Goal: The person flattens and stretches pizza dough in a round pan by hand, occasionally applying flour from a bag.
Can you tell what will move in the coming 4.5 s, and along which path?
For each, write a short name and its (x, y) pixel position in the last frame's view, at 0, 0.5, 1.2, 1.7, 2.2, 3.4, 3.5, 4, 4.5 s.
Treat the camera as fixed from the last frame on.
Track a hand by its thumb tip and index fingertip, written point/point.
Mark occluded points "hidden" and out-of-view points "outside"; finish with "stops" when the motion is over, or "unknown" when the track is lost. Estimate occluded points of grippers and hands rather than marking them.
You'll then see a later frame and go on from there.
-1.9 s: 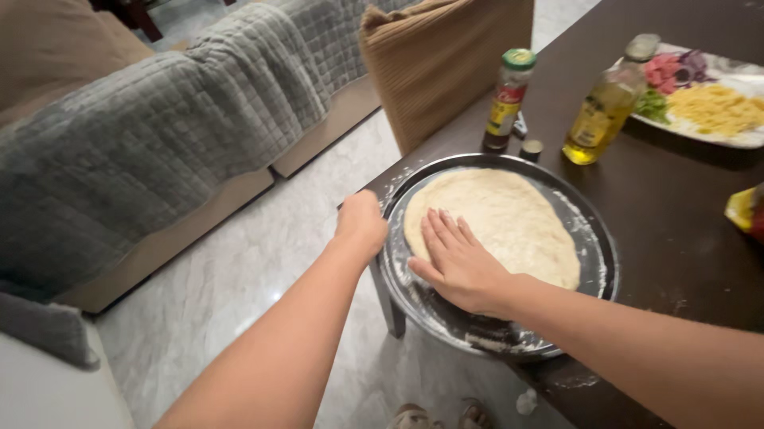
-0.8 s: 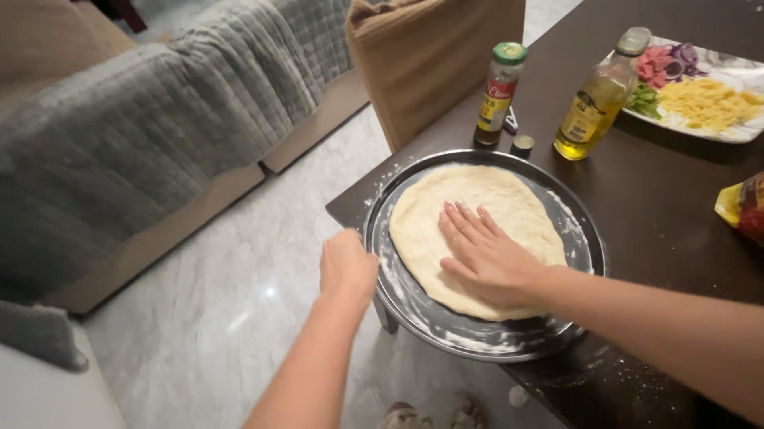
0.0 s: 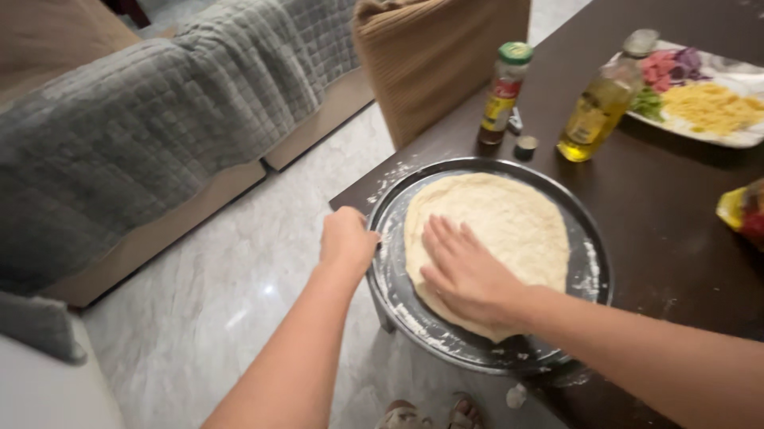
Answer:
round black pizza pan: (489, 265) (495, 273) (507, 273) (499, 268) (495, 268) (526, 273) (528, 273) (502, 279) (515, 280)
pizza dough: (487, 254) (492, 261) (505, 263) (493, 256) (490, 257) (516, 259) (518, 260) (499, 267) (504, 265)
left hand: (377, 235)/(364, 226) (368, 225)/(372, 221) (398, 219)/(380, 198) (389, 267)/(376, 264) (372, 229)/(355, 228) (394, 230)/(378, 224) (399, 231)/(392, 227) (384, 233)/(369, 230) (388, 242)/(378, 232)
right hand: (427, 281)/(426, 232) (431, 249)/(429, 218) (445, 263)/(429, 242) (417, 315)/(411, 265) (424, 247)/(439, 214) (402, 214)/(461, 187) (397, 214)/(457, 185) (447, 226)/(451, 195) (391, 256)/(417, 211)

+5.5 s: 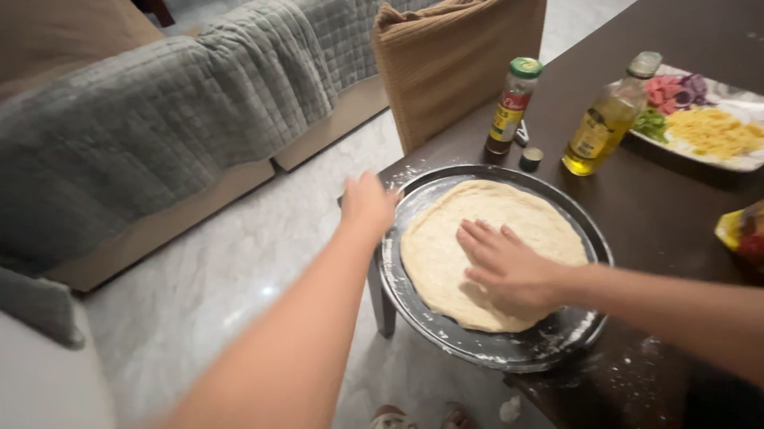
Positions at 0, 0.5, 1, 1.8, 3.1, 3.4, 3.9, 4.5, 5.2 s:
round black pizza pan: (495, 268) (503, 256) (506, 267) (505, 265) (506, 267) (503, 267) (516, 268) (501, 258) (509, 255)
left hand: (397, 194)/(376, 187) (394, 244)/(381, 241) (398, 246)/(382, 242) (394, 247)/(372, 232) (397, 249)/(365, 224) (396, 248)/(366, 226) (406, 244)/(371, 228) (391, 238)/(362, 223) (397, 221)/(389, 210)
right hand: (463, 268)/(458, 219) (446, 280)/(435, 243) (466, 251)/(447, 225) (420, 244)/(403, 211) (425, 210)/(407, 165) (421, 215)/(408, 161) (410, 241)/(394, 191) (416, 251)/(395, 211) (429, 255)/(416, 217)

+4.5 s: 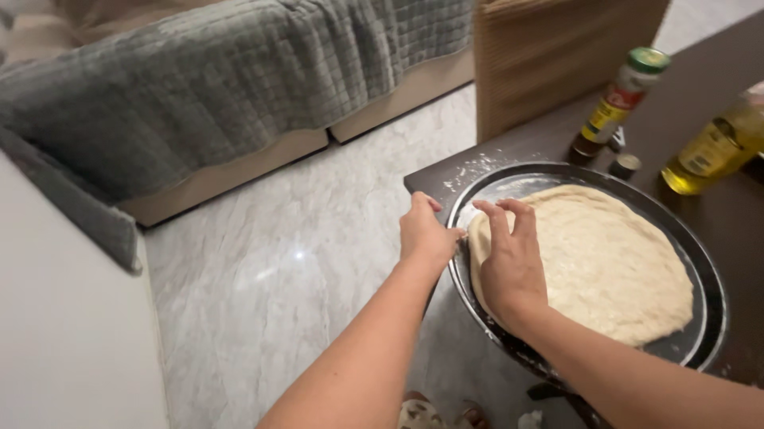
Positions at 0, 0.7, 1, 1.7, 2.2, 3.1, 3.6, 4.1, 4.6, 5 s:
round black pizza pan: (586, 276) (593, 275) (569, 279) (577, 279) (577, 284) (573, 279) (567, 280) (571, 277) (576, 275) (558, 285)
pizza dough: (580, 267) (590, 269) (566, 270) (573, 274) (573, 279) (568, 276) (563, 278) (568, 275) (572, 275) (561, 285)
left hand: (461, 232)/(433, 212) (469, 216)/(461, 204) (455, 219)/(448, 204) (462, 203)/(439, 177) (460, 251)/(440, 225) (457, 246)/(434, 211) (456, 246)/(434, 208) (454, 234)/(441, 210) (453, 226)/(449, 209) (452, 208)/(456, 192)
right hand: (490, 250)/(478, 205) (505, 258)/(500, 216) (554, 251)/(556, 199) (562, 261)/(571, 217) (519, 279)/(528, 254) (559, 272)/(566, 242) (633, 264)/(619, 214) (649, 233)/(634, 202) (593, 246)/(571, 205) (575, 244)/(545, 203)

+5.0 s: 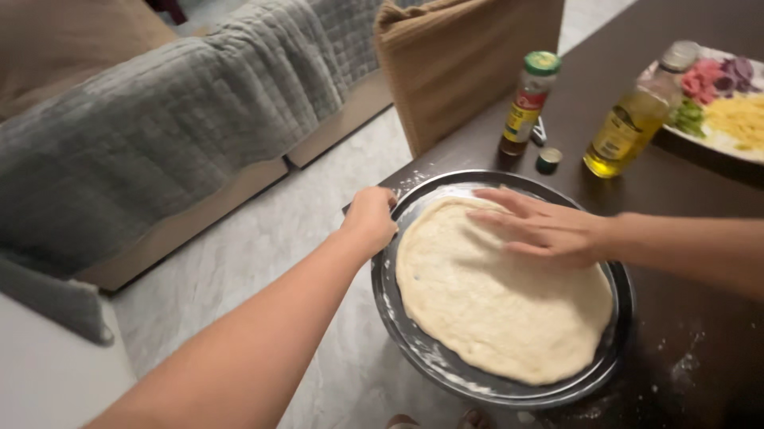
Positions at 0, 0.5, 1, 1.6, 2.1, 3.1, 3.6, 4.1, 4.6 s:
round black pizza pan: (501, 288) (516, 272) (519, 279) (524, 295) (515, 283) (490, 285) (487, 289) (498, 286) (497, 279)
pizza dough: (503, 288) (514, 274) (519, 283) (523, 294) (512, 285) (490, 280) (488, 288) (499, 286) (499, 278)
left hand: (394, 226)/(396, 208) (412, 199)/(422, 184) (418, 202)/(429, 188) (440, 186)/(449, 187) (439, 180)/(450, 180) (453, 177)/(471, 171) (403, 187)/(397, 167) (376, 219)/(385, 218) (386, 205)/(395, 202)
right hand: (508, 247)/(478, 209) (522, 278)/(484, 258) (534, 257)/(501, 215) (525, 261)/(488, 232) (524, 275)/(491, 253) (499, 253)/(481, 214) (503, 219)/(484, 209) (502, 241)/(481, 204) (521, 197)/(514, 183)

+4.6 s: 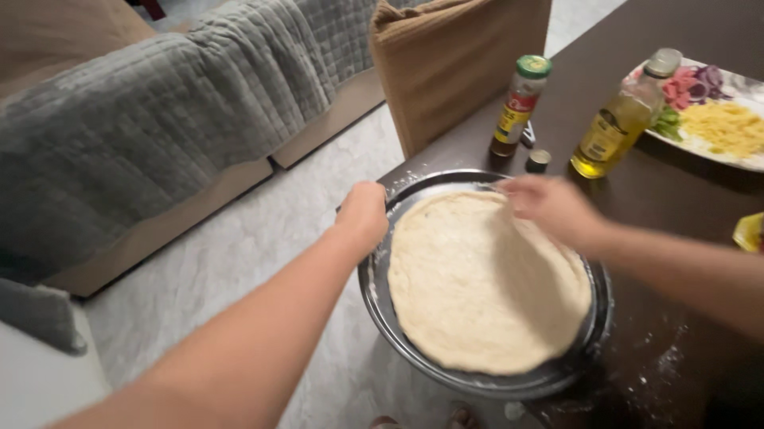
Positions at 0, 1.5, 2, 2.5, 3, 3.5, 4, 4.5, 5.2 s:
round black pizza pan: (485, 284) (478, 285) (478, 285) (478, 285) (478, 285) (478, 285) (461, 273) (482, 270) (457, 258)
pizza dough: (487, 282) (487, 281) (483, 287) (487, 281) (477, 281) (476, 273) (465, 274) (479, 269) (480, 286)
left hand: (371, 212)/(381, 208) (466, 248)/(458, 216) (459, 224)/(453, 199) (463, 230)/(460, 194) (449, 206)/(450, 182) (449, 237)/(457, 200) (374, 193)/(376, 164) (400, 184)/(406, 181) (446, 174)/(447, 174)
right hand: (507, 202)/(499, 187) (467, 279)/(469, 238) (488, 233)/(474, 221) (483, 240)/(472, 200) (521, 197)/(511, 189) (506, 246)/(502, 207) (555, 201)/(548, 183) (488, 280)/(482, 234) (459, 252)/(477, 215)

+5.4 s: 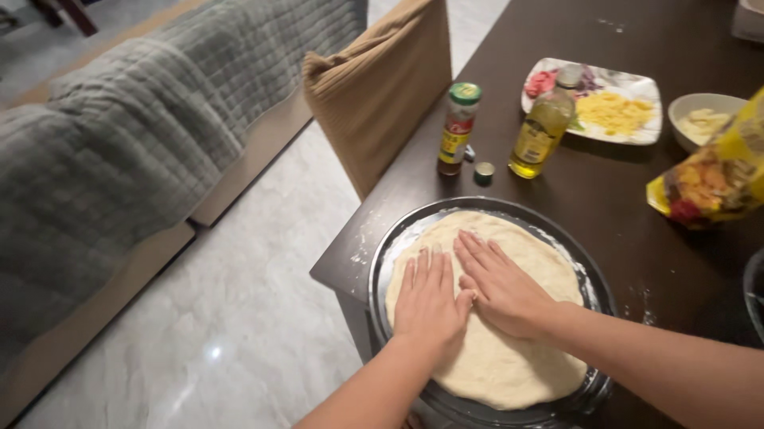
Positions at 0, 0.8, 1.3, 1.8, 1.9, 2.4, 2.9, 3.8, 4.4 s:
pizza dough: (487, 310) (483, 295) (487, 307) (492, 307) (489, 310) (498, 312) (489, 317) (494, 319) (491, 311)
left hand: (469, 292)/(444, 256) (453, 270)/(444, 241) (475, 280)/(463, 242) (473, 288)/(463, 249) (470, 295)/(461, 256) (446, 258)/(436, 224) (463, 267)/(447, 238) (484, 263)/(481, 228) (492, 256)/(514, 231)
right hand: (464, 282)/(458, 244) (497, 241)/(488, 218) (486, 287)/(487, 246) (486, 312)/(482, 268) (480, 316)/(478, 272) (459, 278)/(465, 236) (469, 264)/(456, 235) (532, 225)/(519, 214) (552, 247)/(544, 224)

